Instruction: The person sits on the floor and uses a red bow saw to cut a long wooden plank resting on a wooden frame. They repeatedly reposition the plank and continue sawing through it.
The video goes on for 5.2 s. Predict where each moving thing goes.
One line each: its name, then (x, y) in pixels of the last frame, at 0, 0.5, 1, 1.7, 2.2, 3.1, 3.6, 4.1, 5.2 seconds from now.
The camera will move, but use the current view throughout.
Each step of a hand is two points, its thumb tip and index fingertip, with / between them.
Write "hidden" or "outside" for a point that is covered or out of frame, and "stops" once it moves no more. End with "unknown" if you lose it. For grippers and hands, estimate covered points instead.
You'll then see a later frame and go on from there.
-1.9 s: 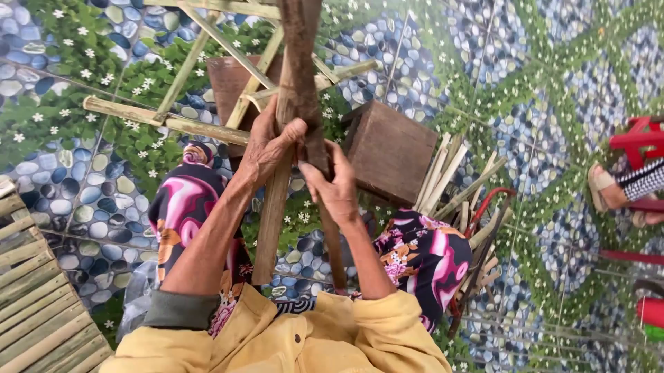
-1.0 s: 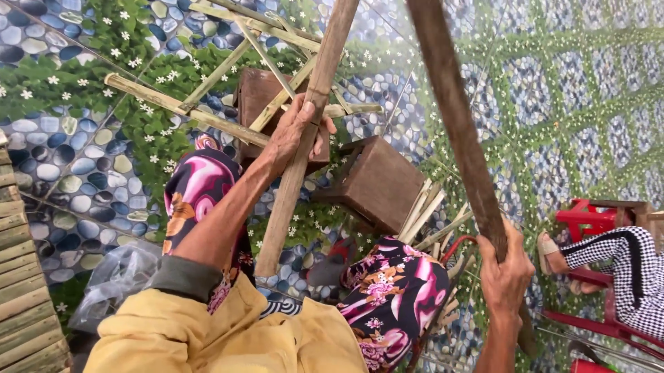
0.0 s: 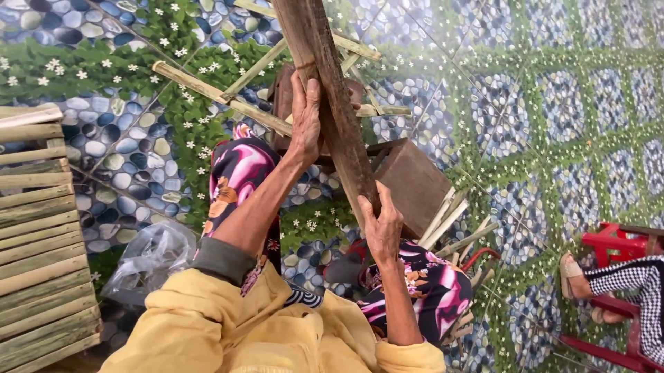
light bamboo slat: (311, 88) (295, 70) (291, 66) (304, 79) (310, 80) (345, 104) (339, 118) (338, 124) (348, 140)
long dark wooden stick: (338, 109) (319, 76) (310, 65) (318, 80) (327, 93) (374, 125) (381, 150) (379, 156) (390, 169)
left hand: (321, 80)/(301, 64) (298, 68)/(316, 57) (316, 68)/(294, 54) (326, 80)/(298, 67) (331, 109)/(315, 68) (365, 135)/(356, 136) (377, 155)/(384, 153) (381, 162)/(388, 163) (387, 178)/(387, 173)
right hand: (362, 196)/(374, 180) (353, 184)/(358, 166) (354, 182)/(359, 164) (324, 168)/(352, 140) (354, 162)/(368, 134) (417, 182)/(438, 157) (421, 205)/(440, 181) (423, 210)/(441, 186) (424, 221)/(434, 198)

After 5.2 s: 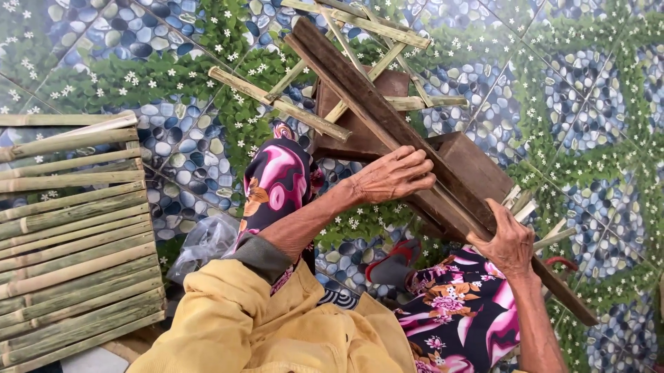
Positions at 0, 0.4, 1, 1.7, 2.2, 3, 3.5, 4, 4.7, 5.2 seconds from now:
light bamboo slat: (386, 140) (375, 132) (382, 139) (397, 155) (394, 157) (400, 170) (410, 174) (405, 168) (421, 170) (435, 163)
long dark wooden stick: (436, 169) (421, 154) (439, 161) (553, 321) (482, 290) (461, 284) stops
red bow saw: (555, 264) (555, 264) (555, 264) (555, 264) (555, 264) (555, 264) (555, 264) (614, 295) outside (624, 298)
left hand: (427, 183)/(427, 177) (423, 176)/(426, 169) (424, 174)/(430, 177) (389, 158)/(399, 150) (392, 163)/(399, 158) (397, 169)/(406, 167) (409, 176)/(416, 174) (405, 172)/(411, 169) (424, 180)/(431, 172) (433, 169)/(436, 156)
right hand: (474, 228)/(487, 202) (467, 224)/(488, 199) (473, 228)/(497, 200) (565, 339)/(564, 335) (470, 325)/(475, 325) (466, 334)/(476, 338) (457, 320)/(472, 330) (451, 324)/(464, 330) (568, 366)/(564, 367) unknown

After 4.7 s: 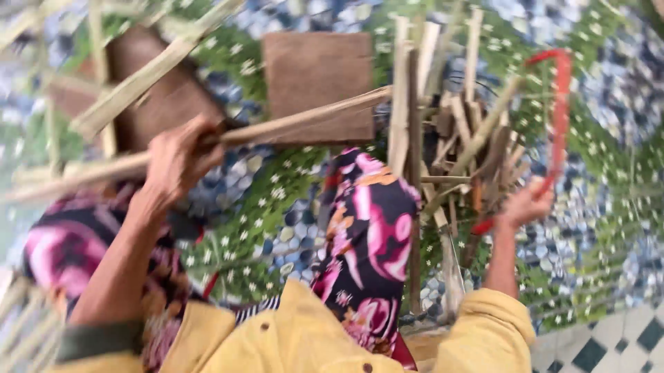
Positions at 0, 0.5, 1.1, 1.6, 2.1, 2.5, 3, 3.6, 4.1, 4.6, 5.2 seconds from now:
light bamboo slat: (202, 144) (185, 136) (178, 116) (139, 144) (157, 136) (177, 132) (167, 137) (283, 129) (342, 121) (357, 109) (358, 108)
red bow saw: (556, 135) (510, 124) (427, 104) outside outside (362, 11) (427, 5) outside (427, 97) (427, 111) (425, 119)
left hand: (218, 149)/(217, 135) (191, 144)/(179, 127) (198, 126)/(157, 83) (167, 142)/(149, 145) (172, 138)/(158, 124) (165, 136)/(169, 126) (175, 132)/(165, 118) (310, 122)/(311, 123) (358, 118)/(368, 111) (343, 124)/(348, 99) (344, 121)/(349, 101)

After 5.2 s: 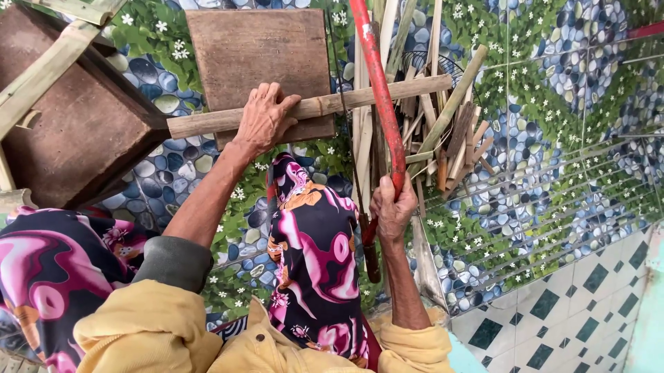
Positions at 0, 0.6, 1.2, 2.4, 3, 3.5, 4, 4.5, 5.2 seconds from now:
red bow saw: (386, 109) (389, 110) (410, 113) (405, 108) (400, 117) (396, 99) (397, 114) (396, 75) (393, 122)
left hand: (294, 122)/(297, 99) (298, 129)/(305, 93) (297, 123)/(311, 90) (330, 124)/(327, 98) (334, 127)/(331, 97) (332, 126)/(332, 99) (336, 127)/(333, 98) (334, 125)/(333, 98) (333, 122)/(333, 94)
right hand: (386, 176)/(382, 183) (376, 197)/(394, 169) (356, 236)/(373, 214) (369, 244)/(375, 228) (375, 252)/(383, 235) (369, 209)/(376, 201) (366, 228)/(374, 216) (358, 175)/(368, 164) (370, 237)/(380, 224)

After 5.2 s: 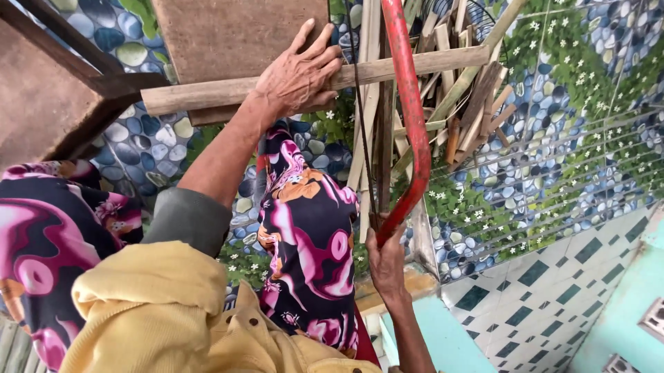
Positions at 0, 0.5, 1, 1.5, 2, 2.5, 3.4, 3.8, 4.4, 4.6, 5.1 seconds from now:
red bow saw: (410, 98) (432, 87) (426, 51) (405, 28) (400, 11) (407, 26) (405, 93) (417, 73) (415, 72) (405, 81) (410, 90)
right hand: (372, 232)/(384, 217) (383, 217)/(398, 197) (374, 182)/(392, 156) (366, 146)/(380, 125) (358, 129)/(375, 112) (360, 134)/(370, 124) (369, 220)/(382, 211) (375, 190)/(383, 176) (374, 190)/(382, 175) (369, 200)/(377, 192) (372, 208)/(382, 201)

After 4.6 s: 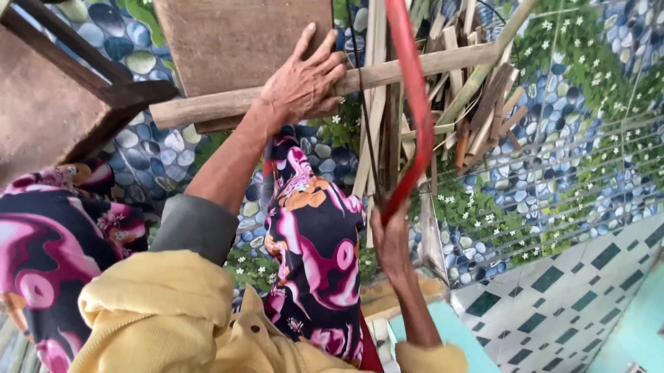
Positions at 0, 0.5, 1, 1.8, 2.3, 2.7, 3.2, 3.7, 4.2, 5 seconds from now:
light bamboo slat: (324, 84) (326, 84) (324, 86) (325, 86) (324, 86) (328, 84) (328, 87) (259, 96) (261, 98) (225, 44)
long dark wooden stick: (392, 122) (392, 122) (392, 122) (392, 122) (392, 122) (392, 122) (392, 122) (392, 122) (392, 122) (438, 105)
red bow saw: (414, 88) (420, 98) (428, 96) (426, 105) (429, 94) (419, 47) (425, 89) (483, 74) (459, 95) (470, 89)
left hand: (345, 103)/(341, 66) (344, 99)/(341, 65) (344, 101)/(341, 65) (342, 103)/(340, 66) (340, 102)/(338, 67) (343, 102)/(340, 64) (345, 105)/(342, 66) (345, 97)/(338, 65) (342, 101)/(339, 65) (239, 73)/(215, 19)
right hand: (376, 208)/(385, 200) (380, 217)/(390, 209) (385, 214)/(394, 203) (385, 227)/(394, 214) (385, 213)/(394, 204) (371, 156)/(383, 149) (380, 199)/(394, 183) (396, 166)/(407, 154) (421, 180)/(436, 168) (411, 218)/(427, 212)

